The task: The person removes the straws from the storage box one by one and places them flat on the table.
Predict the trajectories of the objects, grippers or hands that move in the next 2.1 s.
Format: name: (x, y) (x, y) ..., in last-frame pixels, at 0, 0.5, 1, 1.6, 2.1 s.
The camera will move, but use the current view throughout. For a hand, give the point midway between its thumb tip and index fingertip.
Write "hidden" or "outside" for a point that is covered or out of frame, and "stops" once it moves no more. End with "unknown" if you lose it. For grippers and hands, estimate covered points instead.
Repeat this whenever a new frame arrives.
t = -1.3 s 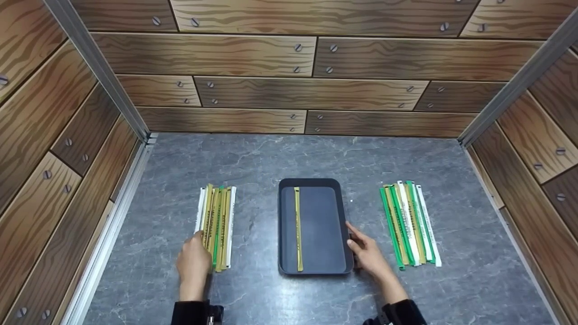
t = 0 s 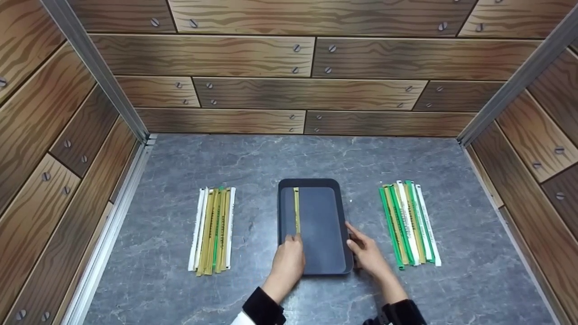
yellow wrapped straw: (298, 229) (298, 229) (308, 227) (293, 211) (242, 213)
left hand: (307, 245) (306, 247) (308, 251) (296, 236) (248, 240)

